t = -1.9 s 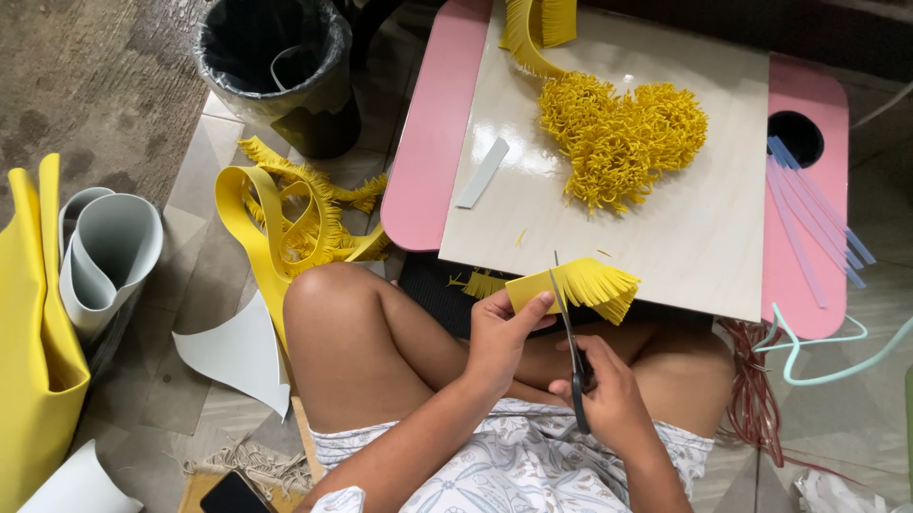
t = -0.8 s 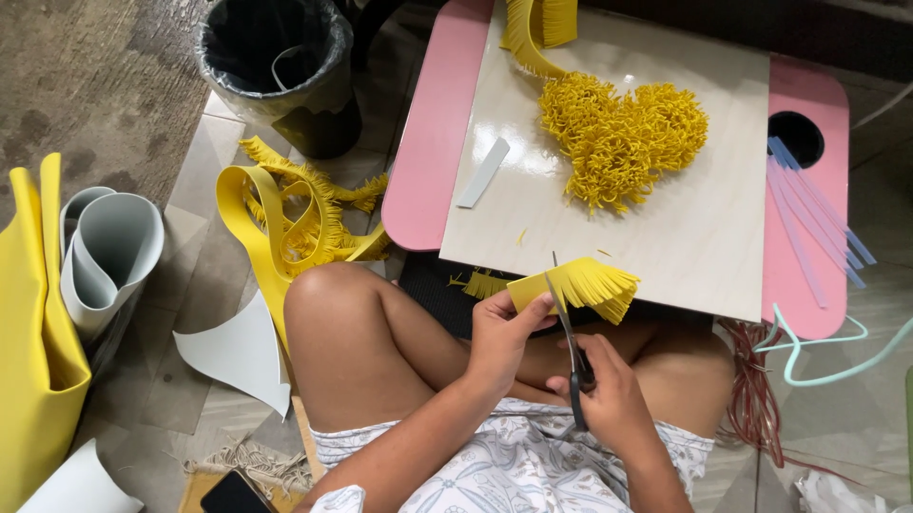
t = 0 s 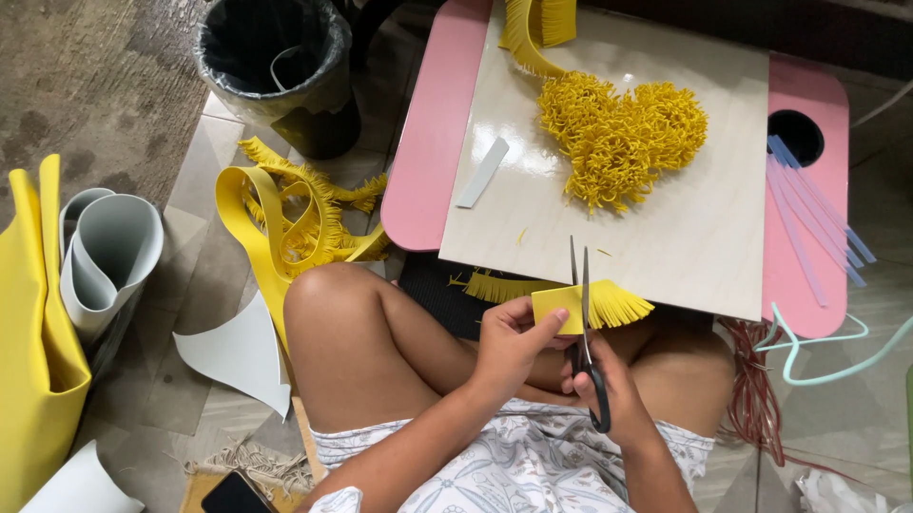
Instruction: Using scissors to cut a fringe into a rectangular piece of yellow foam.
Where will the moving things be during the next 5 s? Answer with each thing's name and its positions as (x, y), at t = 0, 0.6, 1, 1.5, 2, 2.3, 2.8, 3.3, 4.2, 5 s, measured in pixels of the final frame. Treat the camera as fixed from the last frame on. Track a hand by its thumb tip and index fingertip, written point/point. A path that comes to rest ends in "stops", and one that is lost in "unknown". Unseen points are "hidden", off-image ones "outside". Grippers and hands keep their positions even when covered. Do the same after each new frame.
yellow foam strip with fringe: (593, 305) (592, 302) (579, 284) (579, 284) (579, 282) (579, 284) (579, 284) (579, 284) (583, 281) (594, 301)
left hand: (558, 318)/(564, 308) (557, 316)/(562, 309) (543, 298)/(545, 293) (543, 299)/(547, 291) (543, 296)/(546, 291) (543, 298)/(548, 296) (544, 297)/(548, 295) (544, 299)/(548, 297) (542, 299)/(549, 299) (556, 314)/(561, 317)
right hand: (579, 375)/(567, 338) (571, 366)/(559, 345) (567, 379)/(549, 351) (557, 378)/(554, 359) (551, 379)/(554, 360) (553, 386)/(556, 352) (549, 385)/(555, 352) (550, 385)/(555, 351) (553, 379)/(559, 358) (564, 367)/(558, 346)

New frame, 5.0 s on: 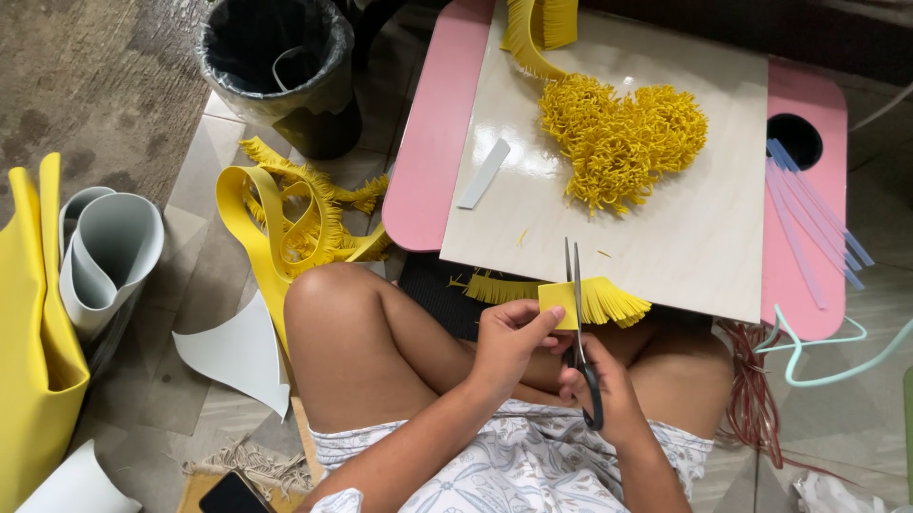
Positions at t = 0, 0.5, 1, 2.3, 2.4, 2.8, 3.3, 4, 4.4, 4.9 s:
yellow foam strip with fringe: (593, 301) (590, 298) (584, 284) (584, 281) (584, 284) (587, 283) (599, 305) (599, 300) (584, 278) (585, 276)
left hand: (556, 314)/(561, 317) (552, 310)/(558, 308) (546, 300)/(552, 295) (545, 300)/(550, 296) (545, 301)/(550, 297) (550, 303)/(553, 303) (558, 320)/(560, 316) (560, 319)/(559, 313) (542, 295)/(544, 291) (546, 295)/(545, 292)
right hand: (564, 367)/(557, 346) (575, 373)/(557, 345) (554, 379)/(551, 358) (546, 382)/(554, 359) (547, 387)/(553, 358) (543, 381)/(559, 359) (580, 373)/(561, 349) (565, 364)/(557, 344) (571, 377)/(549, 353) (550, 375)/(553, 358)

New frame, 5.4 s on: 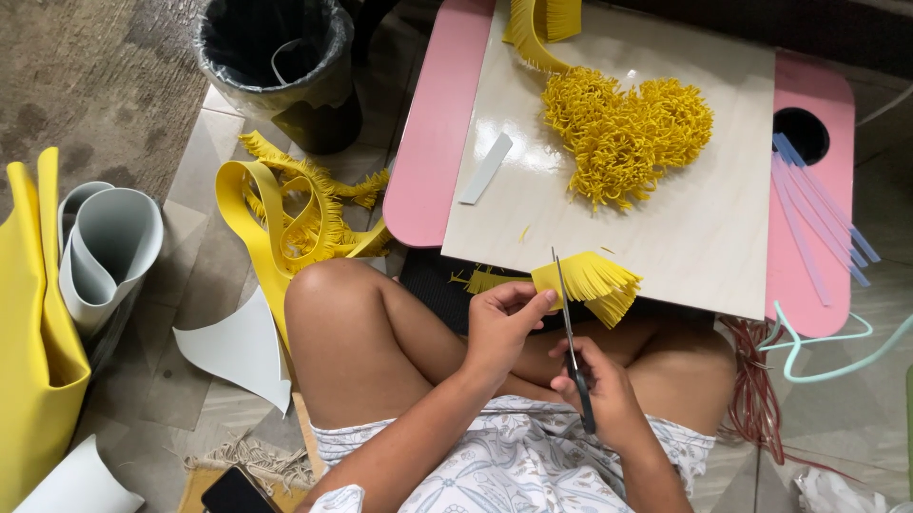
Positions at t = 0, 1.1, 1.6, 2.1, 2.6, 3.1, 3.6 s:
yellow foam strip with fringe: (588, 278) (590, 279) (592, 276) (604, 304) (588, 279) stops
left hand: (548, 297)/(549, 293) (551, 299)/(547, 299) (543, 292)/(544, 285) (560, 315)/(561, 309) (539, 293)/(540, 286) stops
right hand: (549, 381)/(555, 356) (549, 388)/(559, 354) (556, 378)/(560, 362) (573, 371)/(558, 345) (572, 380)/(546, 348) (550, 376)/(549, 357) (545, 376)/(550, 357)

